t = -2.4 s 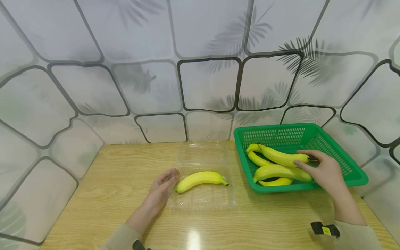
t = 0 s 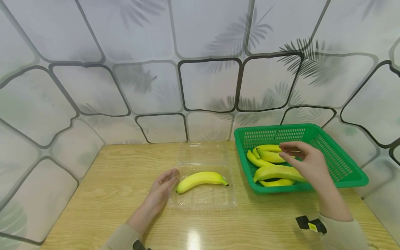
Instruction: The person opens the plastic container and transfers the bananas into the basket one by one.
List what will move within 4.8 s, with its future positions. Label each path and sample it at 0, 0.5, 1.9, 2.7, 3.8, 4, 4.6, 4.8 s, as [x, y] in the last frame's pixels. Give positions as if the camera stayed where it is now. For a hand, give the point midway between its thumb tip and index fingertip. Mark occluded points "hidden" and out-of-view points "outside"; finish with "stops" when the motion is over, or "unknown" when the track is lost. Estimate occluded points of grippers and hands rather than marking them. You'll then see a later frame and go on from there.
right hand: [280, 149] [271, 150] [243, 160] [222, 169] [208, 178] stops

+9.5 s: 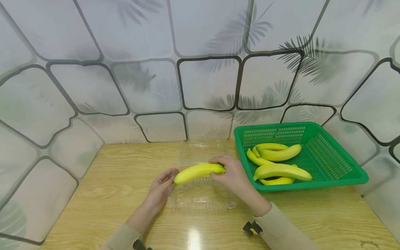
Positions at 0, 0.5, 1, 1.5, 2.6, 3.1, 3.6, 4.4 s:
yellow banana: [199, 170] [203, 165] [214, 159] [229, 153] [258, 150] [272, 148] [280, 150] [285, 157]
right hand: [210, 168] [214, 163] [226, 159] [241, 152] [269, 149] [283, 148] [291, 151] [296, 155]

